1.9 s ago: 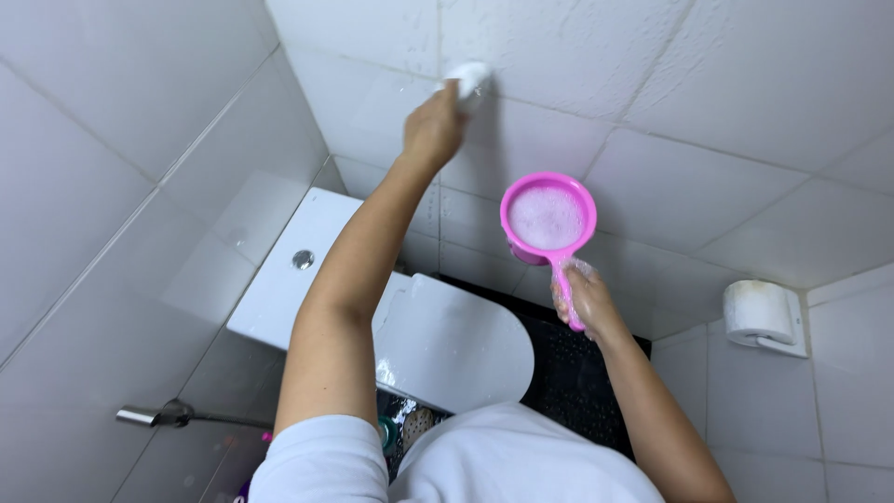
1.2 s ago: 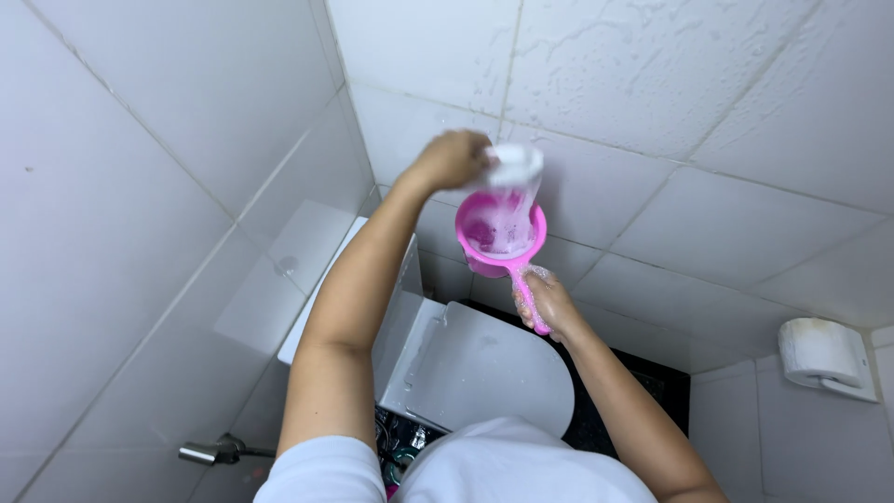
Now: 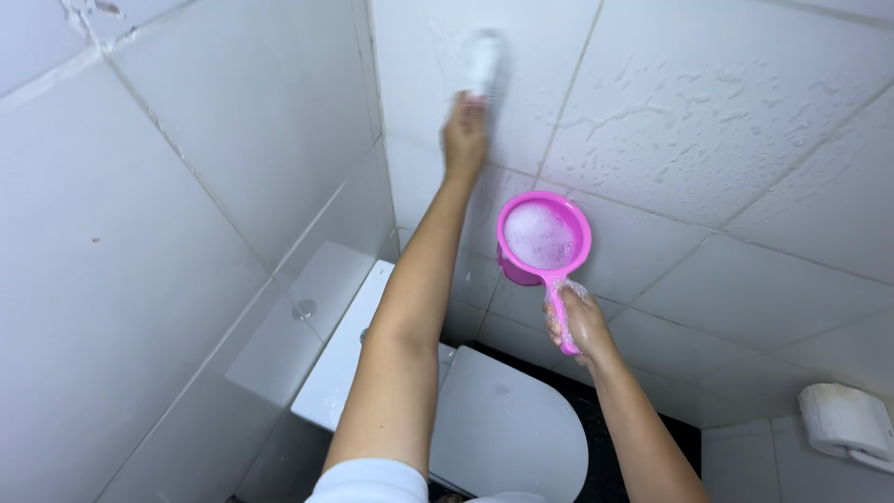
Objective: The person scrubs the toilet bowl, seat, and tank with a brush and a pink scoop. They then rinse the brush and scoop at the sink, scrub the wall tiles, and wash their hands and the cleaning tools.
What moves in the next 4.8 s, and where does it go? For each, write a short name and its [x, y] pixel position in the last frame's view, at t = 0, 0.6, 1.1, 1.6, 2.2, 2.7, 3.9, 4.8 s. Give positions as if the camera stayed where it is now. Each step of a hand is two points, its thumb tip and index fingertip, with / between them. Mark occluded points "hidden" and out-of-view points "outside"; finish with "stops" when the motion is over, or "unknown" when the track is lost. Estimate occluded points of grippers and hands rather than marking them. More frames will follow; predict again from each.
white scrub brush: [481, 74] [486, 83] [623, 13] outside [464, 112] [533, 148] [762, 96] [872, 127]
pink water scoop: [543, 238] [545, 232] [561, 224] [566, 215] [553, 238] [585, 261] [739, 323] [737, 329]
left hand: [497, 98]/[486, 88] [496, 103]/[493, 103] [610, 48]/[603, 33] outside [458, 130]/[455, 126] [528, 163]/[519, 151] [752, 139]/[722, 156] [890, 168]/[851, 169]
right hand: [564, 285]/[552, 294] [566, 281]/[555, 287] [577, 273]/[567, 280] [584, 265]/[571, 276] [570, 291]/[558, 306] [600, 316]/[587, 327] [737, 381]/[726, 393] [739, 385]/[727, 402]

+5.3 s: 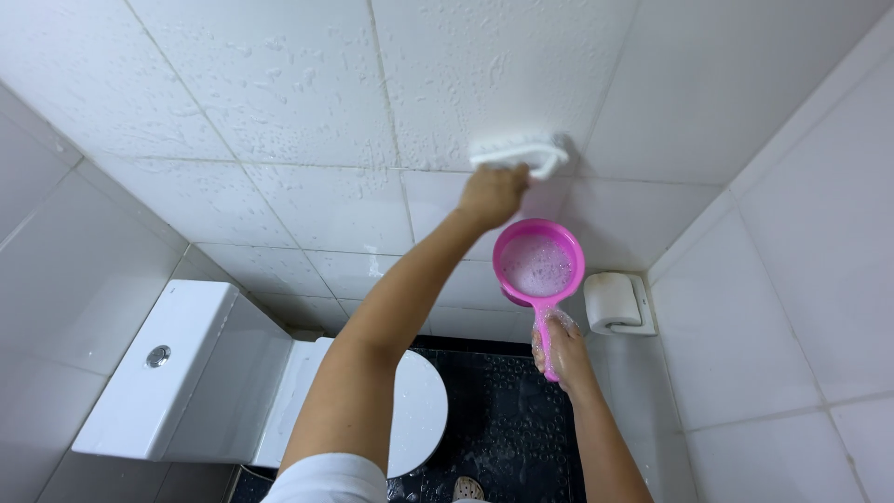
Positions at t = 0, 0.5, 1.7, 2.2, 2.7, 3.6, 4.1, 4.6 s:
white scrub brush: [520, 155] [430, 193] outside outside outside outside outside outside
pink water scoop: [538, 263] [517, 263] outside outside hidden outside hidden hidden
left hand: [527, 179]/[522, 175] [437, 212]/[437, 204] outside outside outside outside outside outside
right hand: [548, 317]/[539, 334] [539, 311]/[534, 331] outside outside outside outside outside outside

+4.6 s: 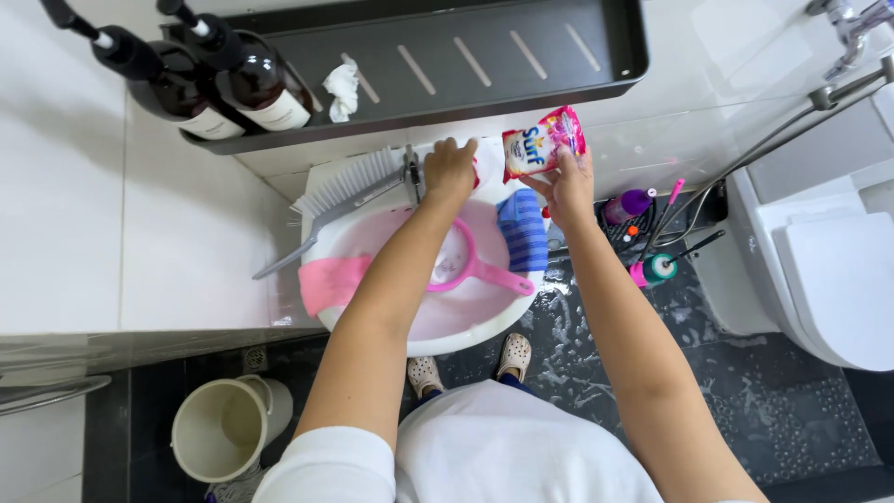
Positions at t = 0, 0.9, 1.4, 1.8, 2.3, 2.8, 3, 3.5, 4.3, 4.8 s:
pink water scoop: [444, 256] [444, 256] [444, 256] [444, 256] [444, 256] [444, 256] [444, 256] [444, 256] [489, 278] [470, 280]
red Surf detergent packet: [542, 144] [568, 178] [526, 169] [468, 154] [474, 251] stops
clear plastic container: [482, 162] [470, 160] [462, 161] [417, 157] [485, 175] [476, 194] [470, 193] [451, 232] [441, 243] [474, 268]
small red wrapper scrap: hidden [480, 176] [475, 180] [425, 186] [486, 192] hidden hidden hidden hidden hidden
left hand: [467, 163]/[472, 148] [530, 166]/[538, 152] [463, 187]/[463, 187] [424, 202]/[426, 193] [460, 222]/[471, 213] [455, 226]/[466, 222] [459, 231]/[467, 229] [455, 257]/[452, 255] [402, 249]/[414, 259] [469, 288]/[466, 280]
right hand: [562, 147]/[564, 136] [577, 162]/[572, 148] [547, 145]/[547, 144] [497, 127]/[504, 117] [489, 193]/[482, 177] [481, 208]/[479, 207] [477, 208]/[475, 197] [541, 123]/[537, 120] [526, 295]/[548, 303] [522, 285]/[531, 291]

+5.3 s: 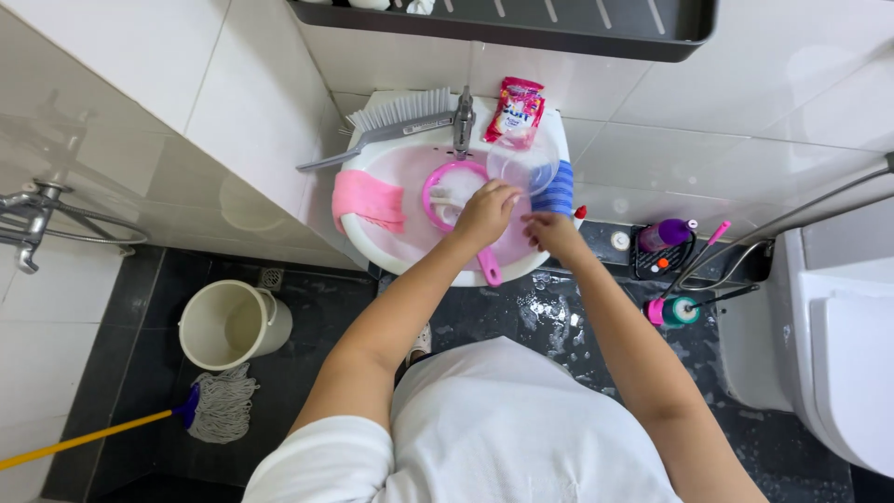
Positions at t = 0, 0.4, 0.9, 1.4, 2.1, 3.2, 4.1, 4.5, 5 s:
pink water scoop: [460, 198] [460, 198] [460, 198] [437, 217] [407, 300] [531, 277] [453, 132] [426, 139] [453, 107]
clear plastic container: [522, 163] [545, 151] [561, 206] stops
gray long-handled brush: [387, 129] [387, 129] [387, 129] [343, 145] [301, 317] [508, 196] [537, 228] [537, 228] [483, 257]
chrome faucet lever: [465, 105] [465, 105] [465, 105] [465, 105] [465, 105] [465, 105] [465, 105] [465, 105] [457, 173]
left hand: [514, 196]/[520, 191] [525, 174]/[531, 165] [406, 167]/[403, 158] [362, 174]/[362, 171] [355, 297]/[363, 294] [482, 255]/[490, 250] [428, 142]/[421, 135] [401, 145]/[391, 126] [466, 187]/[464, 176]
right hand: [531, 225]/[522, 220] [545, 187]/[557, 168] [535, 197]/[544, 185] [479, 247]/[510, 244] [458, 320]/[466, 314] [538, 331]/[542, 322] [427, 173]/[431, 187] [484, 207]/[484, 208] [478, 256]/[484, 265]

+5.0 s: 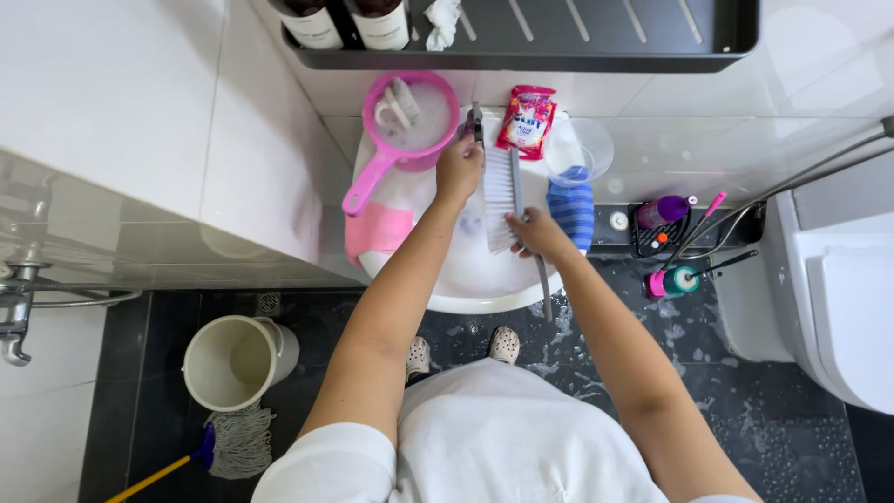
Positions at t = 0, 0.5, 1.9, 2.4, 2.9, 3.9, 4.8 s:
gray long-handled brush: [513, 212] [481, 221] [465, 132] [465, 132] [465, 132] [492, 154] [524, 166]
chrome faucet lever: [476, 122] [478, 99] [536, 22] stops
left hand: [483, 145]/[478, 134] [494, 117]/[490, 107] [490, 171]/[496, 173] [508, 143]/[508, 151] [482, 162]/[485, 155] [480, 193]/[471, 185] [489, 169]/[486, 167]
right hand: [505, 214]/[512, 224] [480, 216]/[470, 228] [498, 171]/[492, 168] [503, 172]/[489, 168] [502, 142]/[493, 142] [513, 184]/[498, 170] [499, 165]/[497, 164]

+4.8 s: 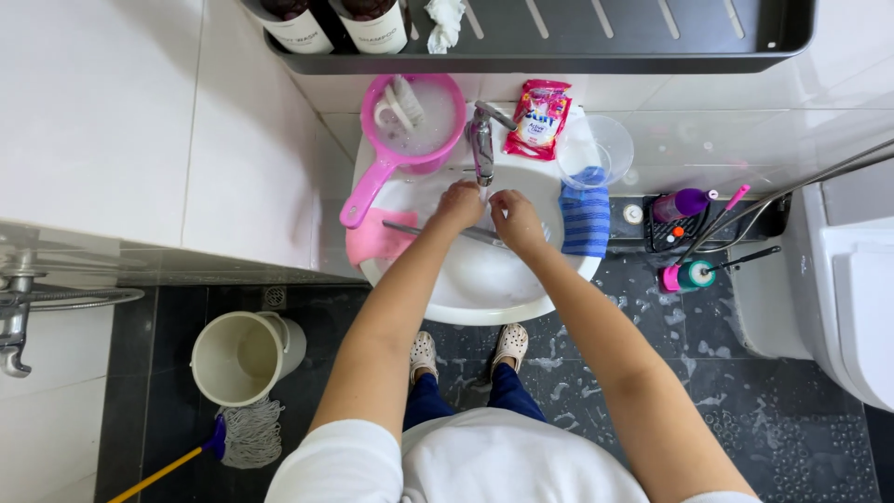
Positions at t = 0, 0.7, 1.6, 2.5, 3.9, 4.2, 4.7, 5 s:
gray long-handled brush: [475, 235] [475, 235] [475, 235] [475, 235] [502, 233] [485, 245] [461, 280] [463, 283]
chrome faucet lever: [494, 115] [494, 115] [494, 115] [494, 115] [520, 160] [475, 215] stops
left hand: [486, 199]/[483, 196] [479, 204]/[483, 206] [552, 229]/[555, 229] [526, 204]/[534, 209] [489, 226]/[494, 219] [447, 243]/[444, 239] [428, 290]/[416, 283] [431, 300]/[417, 291]
right hand: [494, 204]/[492, 201] [494, 181]/[496, 188] [510, 191]/[513, 178] [536, 239]/[536, 229] [534, 158]/[528, 141] [520, 187]/[520, 162] [509, 284]/[503, 271] [516, 284]/[510, 272]

